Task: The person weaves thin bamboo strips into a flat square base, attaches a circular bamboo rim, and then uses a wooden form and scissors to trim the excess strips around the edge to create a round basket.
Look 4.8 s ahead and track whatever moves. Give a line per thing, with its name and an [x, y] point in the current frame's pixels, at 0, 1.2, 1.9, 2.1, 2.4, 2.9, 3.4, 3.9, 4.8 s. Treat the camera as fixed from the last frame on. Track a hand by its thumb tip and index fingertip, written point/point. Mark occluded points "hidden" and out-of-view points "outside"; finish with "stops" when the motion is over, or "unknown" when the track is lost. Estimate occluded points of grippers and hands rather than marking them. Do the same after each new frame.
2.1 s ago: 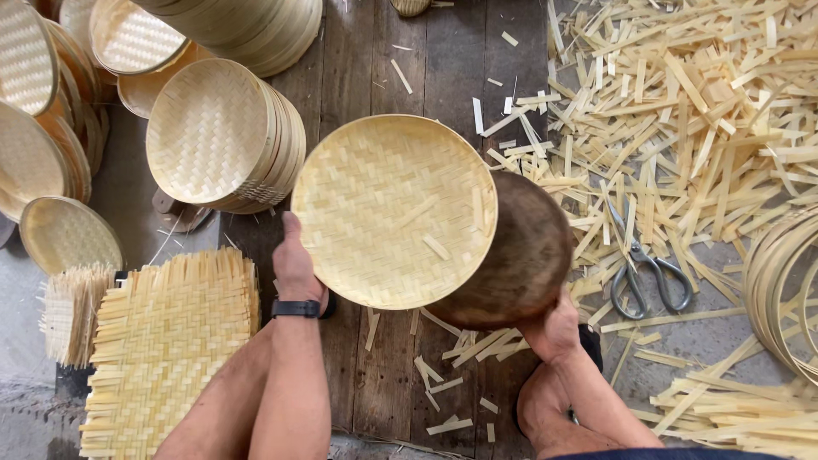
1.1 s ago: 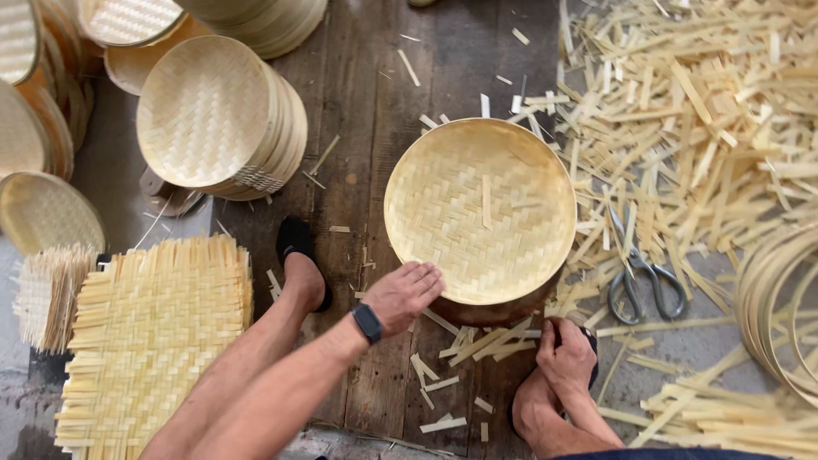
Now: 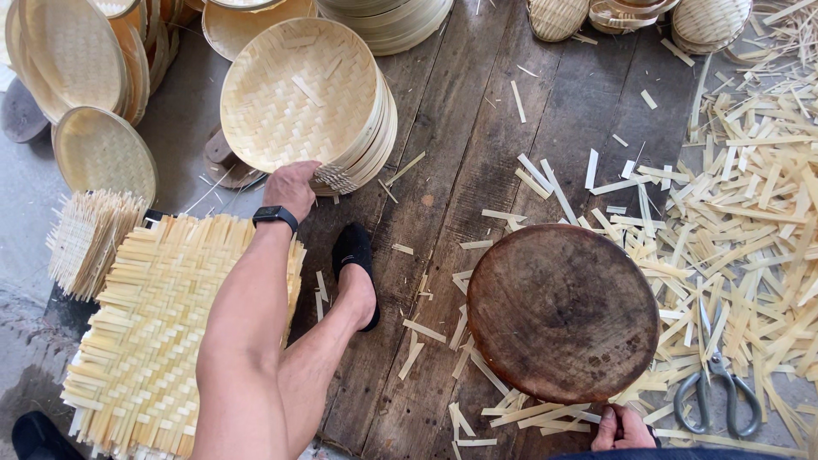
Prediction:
square woven bamboo mat: [173, 332] [165, 362] [121, 184] [542, 256] [585, 303] [590, 298] [584, 290] [571, 281] [565, 271]
left hand: [303, 179]/[318, 162] [221, 358]/[221, 358] [186, 322]/[183, 299] [450, 358]/[464, 342] [518, 409]/[519, 361] [560, 368]/[563, 310] [559, 371]/[558, 311] [579, 342]/[565, 286] [569, 350]/[556, 287]
right hand: [610, 407]/[607, 401] [571, 387]/[554, 390] [608, 388]/[580, 375] [664, 422]/[629, 392] [635, 418]/[636, 404] [722, 351]/[736, 346] [738, 243]/[732, 241] [800, 447]/[783, 449] outside

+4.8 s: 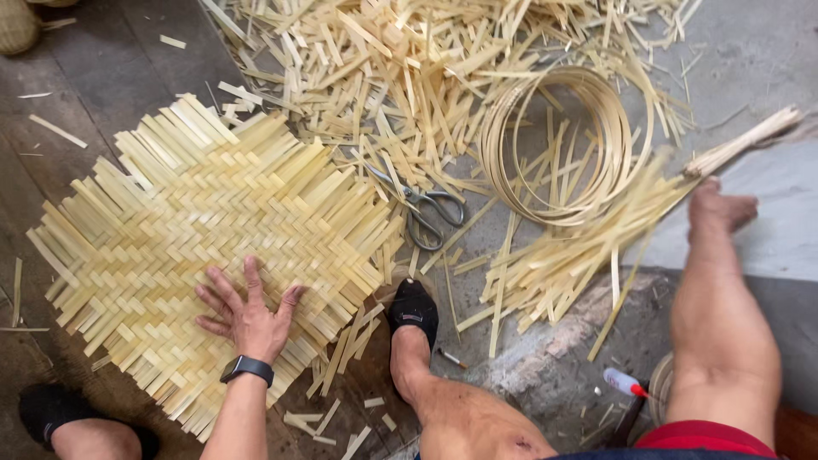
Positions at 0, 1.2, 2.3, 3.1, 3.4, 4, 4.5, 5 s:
square woven bamboo mat: [215, 249] [239, 256] [238, 258] [239, 262] [234, 256] stops
thin bamboo hoop: [557, 146] [557, 146] [557, 146] [557, 146] [553, 133] [337, 230] [292, 432] [274, 410]
left hand: [301, 288]/[247, 255] [240, 311]/[163, 324] [289, 356]/[267, 294] [288, 359]/[264, 292] [286, 358]/[264, 288] [153, 223]/[131, 161] [11, 372]/[168, 370] [49, 357]/[149, 388]
right hand: [709, 171]/[753, 189] [311, 271]/[323, 231] [274, 269]/[277, 214] [374, 188]/[392, 161] [518, 165]/[530, 155] [500, 81]/[473, 86] [146, 369]/[195, 321] [167, 341]/[216, 299]

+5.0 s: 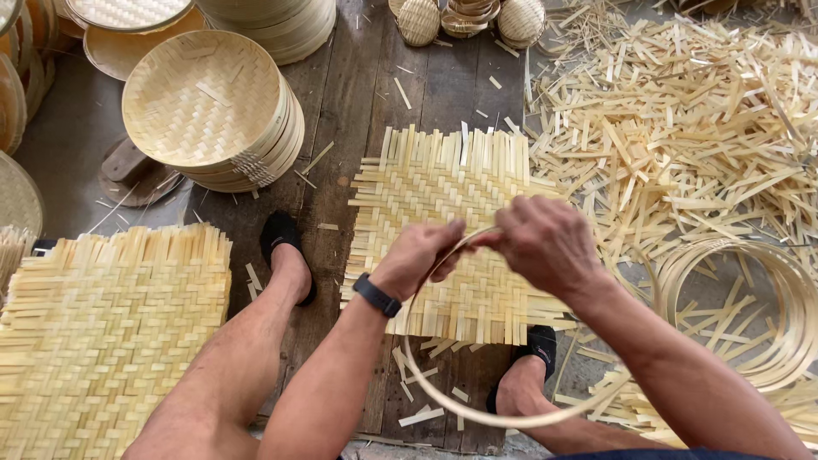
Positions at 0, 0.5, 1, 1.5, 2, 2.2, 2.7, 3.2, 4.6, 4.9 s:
thin bamboo hoop: [530, 326] [496, 261] [495, 273] [468, 251] [451, 226] [445, 243] [443, 243] [444, 245] [459, 235] [449, 237]
left hand: [438, 209]/[451, 263] [397, 204]/[392, 233] [388, 198]/[386, 222] [360, 201]/[368, 220] [352, 209]/[360, 213] [367, 236]/[364, 225] [371, 242]/[365, 240] [370, 242]/[366, 243] [451, 170]/[453, 172] [447, 178]/[449, 178]
right hand: [476, 246]/[517, 243] [595, 194]/[571, 205] [609, 199]/[609, 233] [583, 209]/[562, 225] [540, 238]/[540, 230] [518, 253]/[525, 249] [513, 255]/[518, 253] [515, 256]/[520, 254] [415, 307]/[422, 268] [457, 190]/[461, 166]

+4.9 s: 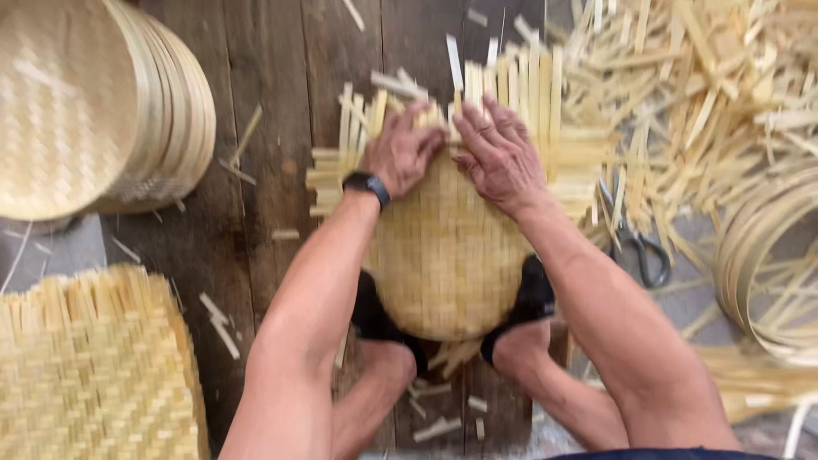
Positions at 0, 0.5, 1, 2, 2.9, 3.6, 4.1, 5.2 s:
round dark wooden form: hidden hidden hidden hidden hidden [471, 253] [451, 304] [464, 308]
square woven bamboo mat: [447, 224] [444, 250] [449, 254] [445, 254] [433, 256] [473, 266] [449, 307] [467, 317]
thin bamboo hoop: [450, 230] [446, 255] [449, 255] [448, 250] [428, 246] hidden hidden hidden
left hand: [439, 135]/[443, 130] [438, 140]/[427, 154] [432, 135]/[425, 155] [339, 182]/[357, 185] [324, 223]/[336, 232] [321, 225]/[358, 219] [439, 286]/[368, 264] [436, 291]/[368, 269]
right hand: [457, 159]/[461, 120] [517, 144]/[516, 145] [546, 160]/[523, 172] [427, 156]/[433, 133] [518, 257]/[527, 264] [604, 249]/[569, 238] [491, 295]/[506, 250] [598, 276]/[627, 273]

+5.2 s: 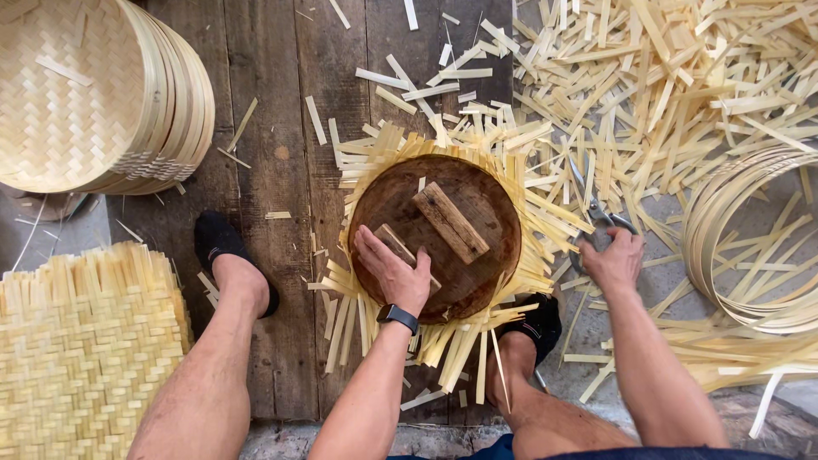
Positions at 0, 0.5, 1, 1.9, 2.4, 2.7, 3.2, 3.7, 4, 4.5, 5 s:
round dark wooden form: [436, 239] [429, 242] [439, 227] [439, 227] [439, 227] [439, 227] [439, 227] [433, 221] [440, 219] [443, 224] [447, 225]
square woven bamboo mat: [441, 249] [432, 250] [442, 236] [442, 236] [442, 236] [442, 236] [442, 236] [437, 227] [435, 225] [437, 231] [438, 232]
metal scissors: [597, 212] [597, 212] [597, 212] [597, 212] [597, 212] [597, 212] [597, 212] [590, 214] [593, 225] [569, 210] [571, 205]
long flat bamboo strip: hidden hidden hidden [673, 255] [643, 145] hidden hidden hidden hidden hidden hidden
thin bamboo strip: hidden hidden [328, 249] [273, 231] hidden hidden hidden hidden hidden hidden hidden
left hand: [423, 245]/[360, 224] [407, 250]/[349, 228] [323, 215]/[314, 209] [229, 231]/[232, 233] [500, 304]/[513, 294] [428, 243]/[415, 223] [328, 306]/[342, 300] [462, 215]/[386, 196] [468, 239]/[427, 188] [464, 247]/[448, 191] [462, 261]/[463, 202]
right hand: [583, 232]/[610, 226] [499, 184]/[516, 187] [679, 203]/[673, 203] [636, 302]/[632, 291] [583, 287]/[556, 267] [760, 318]/[743, 314] [608, 264]/[618, 256] [574, 261]/[590, 243] [563, 260]/[588, 254] [545, 233]/[560, 228] [548, 221]/[561, 218]

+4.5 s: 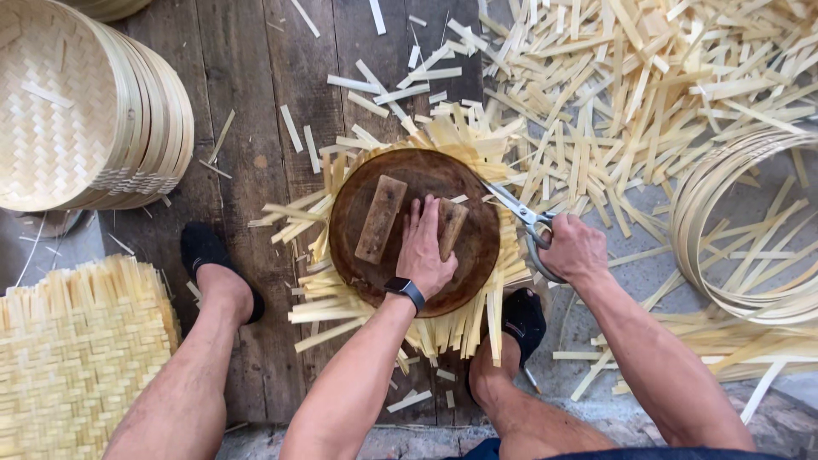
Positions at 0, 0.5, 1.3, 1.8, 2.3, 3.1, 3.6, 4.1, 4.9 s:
square woven bamboo mat: [409, 240] [409, 241] [408, 235] [404, 238] [403, 226] [400, 222] [399, 227] [412, 231] [413, 225]
metal scissors: [529, 218] [535, 213] [547, 197] [535, 198] [543, 201] [514, 182] [535, 203] [524, 202] [509, 178]
left hand: [450, 251]/[429, 195] [448, 265]/[445, 206] [426, 277]/[456, 233] [414, 288]/[455, 244] [441, 273]/[409, 223] [467, 236]/[389, 198] [471, 251]/[400, 197] [467, 283]/[428, 204] [457, 274]/[438, 208]
right hand: [537, 233]/[553, 227] [540, 220]/[555, 216] [541, 208]/[556, 198] [541, 209]/[555, 200] [528, 219]/[554, 219] [524, 205]/[539, 189] [531, 221]/[563, 196] [524, 218]/[552, 207] [522, 191]/[542, 185]

